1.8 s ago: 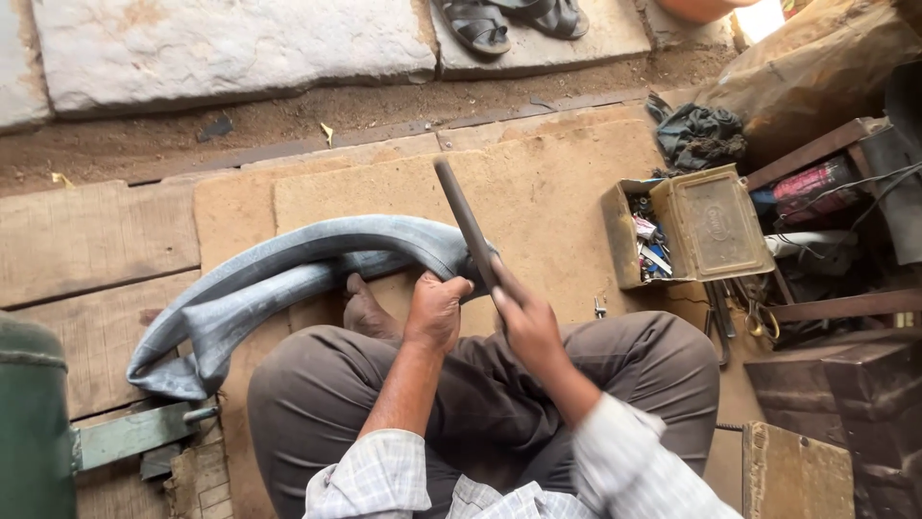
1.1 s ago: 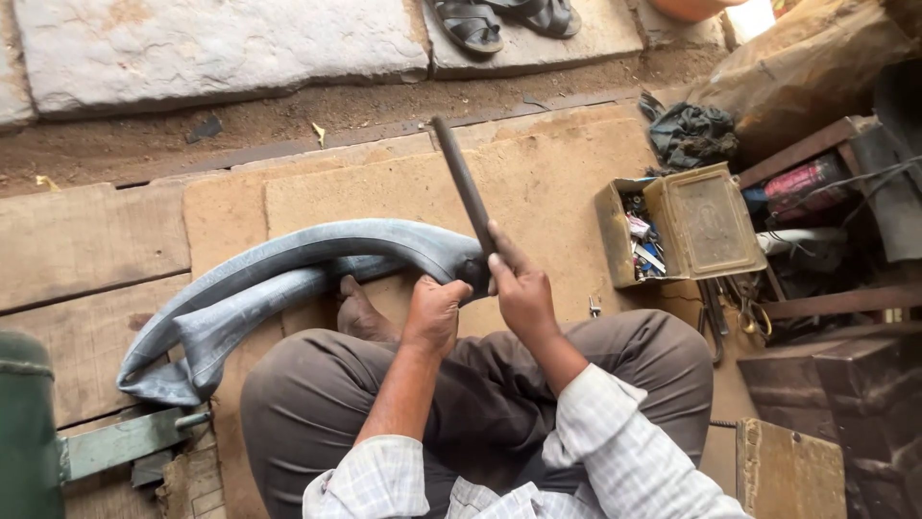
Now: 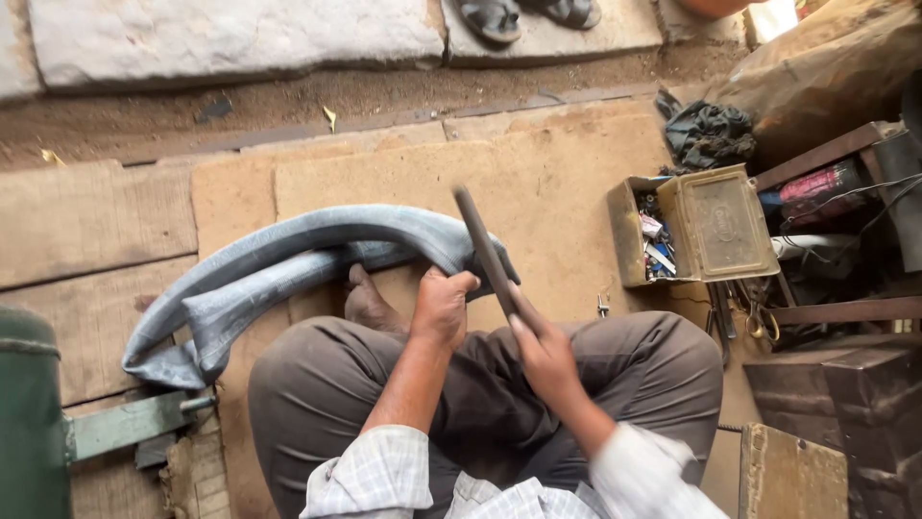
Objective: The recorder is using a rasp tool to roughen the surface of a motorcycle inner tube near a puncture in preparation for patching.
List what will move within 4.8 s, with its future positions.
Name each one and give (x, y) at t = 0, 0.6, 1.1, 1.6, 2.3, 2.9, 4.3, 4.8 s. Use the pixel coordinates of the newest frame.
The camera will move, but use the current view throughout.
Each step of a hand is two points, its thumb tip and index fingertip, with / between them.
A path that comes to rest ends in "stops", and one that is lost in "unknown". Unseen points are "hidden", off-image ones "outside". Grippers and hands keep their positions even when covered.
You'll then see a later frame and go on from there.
grey-blue rubber inner tube: (285, 238) (309, 232) (297, 233) (306, 234) (293, 240) (291, 232) (303, 241) (286, 239)
long metal rasp: (490, 261) (491, 259) (503, 299) (501, 288) (510, 296) (516, 296) (474, 255) (526, 231)
right hand: (515, 324)/(513, 291) (519, 323)/(514, 291) (534, 363)/(526, 329) (537, 347)/(530, 314) (545, 355)/(538, 320) (549, 358)/(544, 325) (504, 315)/(498, 279) (538, 271)/(532, 264)

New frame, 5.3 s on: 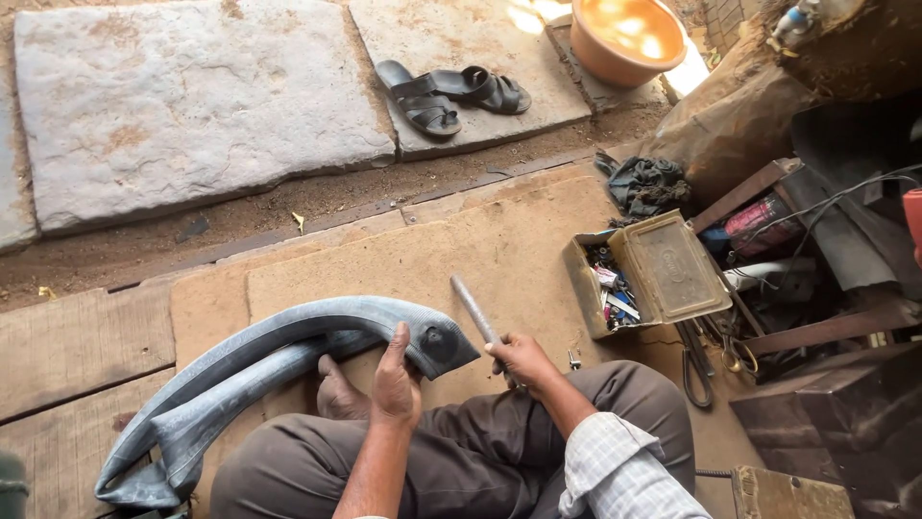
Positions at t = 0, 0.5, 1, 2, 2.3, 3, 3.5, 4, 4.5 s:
right hand: (489, 345)/(491, 348) (482, 354)/(488, 361) (480, 357)/(491, 366) stops

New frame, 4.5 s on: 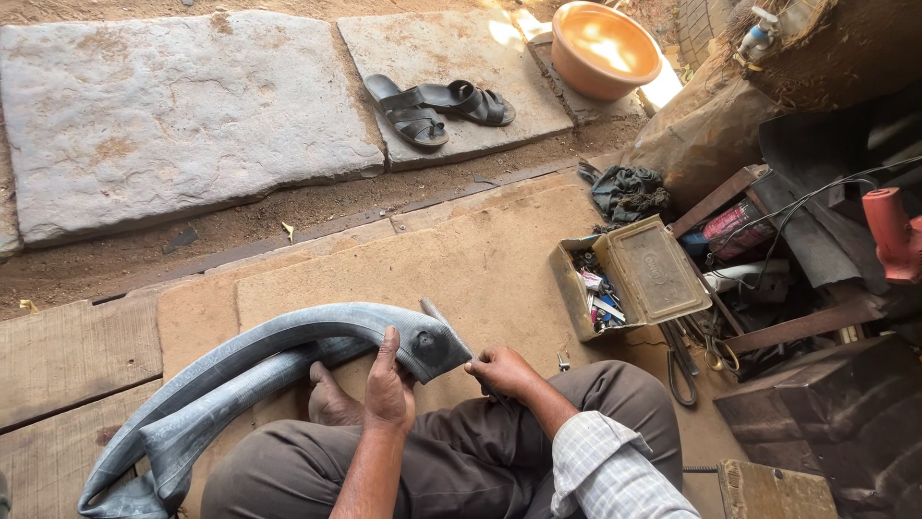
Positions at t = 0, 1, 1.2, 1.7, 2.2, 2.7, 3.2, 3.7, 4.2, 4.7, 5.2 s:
grey-blue rubber inner tube: (255, 343) (253, 339) (251, 341) (251, 339) (242, 346) (243, 346) (244, 343) (241, 349) stops
long metal rasp: (454, 337) (460, 329) (455, 336) (455, 337) (460, 315) (465, 370) (461, 335) (439, 298) (417, 283) (421, 312) (443, 336)
left hand: (384, 332)/(404, 324) (385, 329)/(404, 324) (382, 330)/(405, 321) (383, 329)/(404, 325) (394, 334)/(403, 324) (427, 351)/(425, 331) stops
right hand: (467, 365)/(476, 378) (480, 369)/(478, 377) (473, 376)/(473, 383) (472, 376)/(469, 379) (481, 371)/(468, 363) (495, 421)/(488, 380) (483, 379)/(479, 341) (457, 346)/(455, 308) (437, 337)/(438, 298) (445, 364)/(442, 321) (464, 383)/(461, 340)

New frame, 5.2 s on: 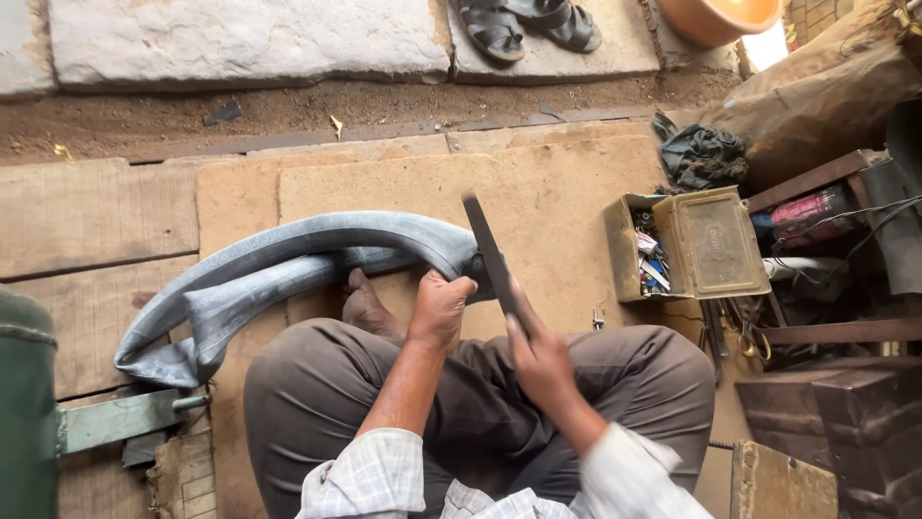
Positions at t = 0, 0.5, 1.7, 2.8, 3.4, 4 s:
long metal rasp: (497, 270) (510, 299) (495, 287) (505, 311) stops
right hand: (511, 321)/(515, 277) (524, 355)/(530, 313) (514, 341)/(515, 300) (531, 366)/(529, 328) stops

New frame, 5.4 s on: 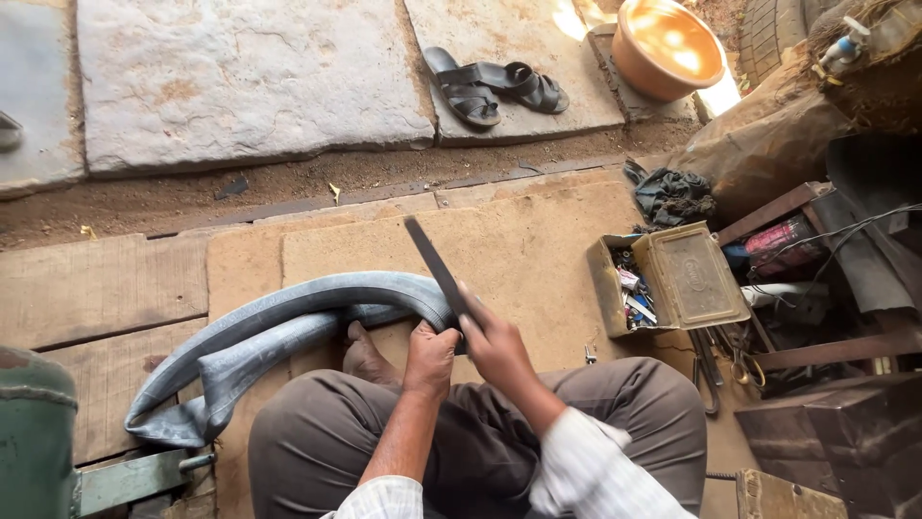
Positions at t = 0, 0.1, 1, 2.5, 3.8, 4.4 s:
long metal rasp: (445, 281) (447, 272) (491, 349) (452, 276) (467, 275) (462, 265)
left hand: (460, 329)/(465, 312) (458, 329)/(459, 307) (455, 326)/(456, 306) (456, 325)/(458, 305) (450, 321)/(451, 299) (457, 324)/(460, 299)
right hand: (467, 327)/(463, 294) (462, 312)/(461, 277) (519, 403)/(516, 364) (468, 315)/(469, 278) (480, 322)/(483, 293) (476, 310)/(477, 272)

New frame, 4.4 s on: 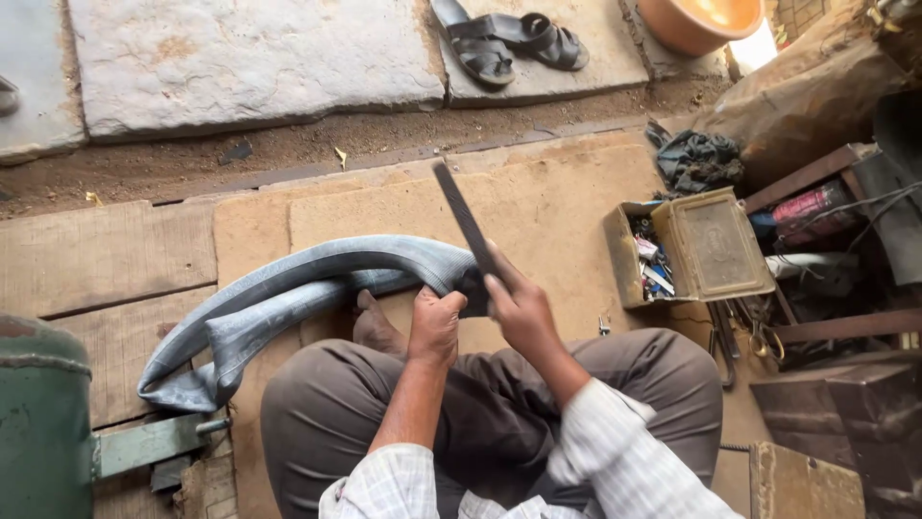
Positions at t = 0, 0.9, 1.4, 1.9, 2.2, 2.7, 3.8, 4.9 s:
long metal rasp: (473, 234) (504, 306) (508, 318) (504, 299) (470, 254) (486, 284) (500, 311) (502, 299)
right hand: (487, 281)/(488, 242) (523, 351)/(522, 314) (533, 372)/(531, 334) (528, 351)/(527, 311) (489, 303)/(490, 263) (508, 332)/(506, 291) (524, 365)/(522, 325) (524, 348)/(523, 311)

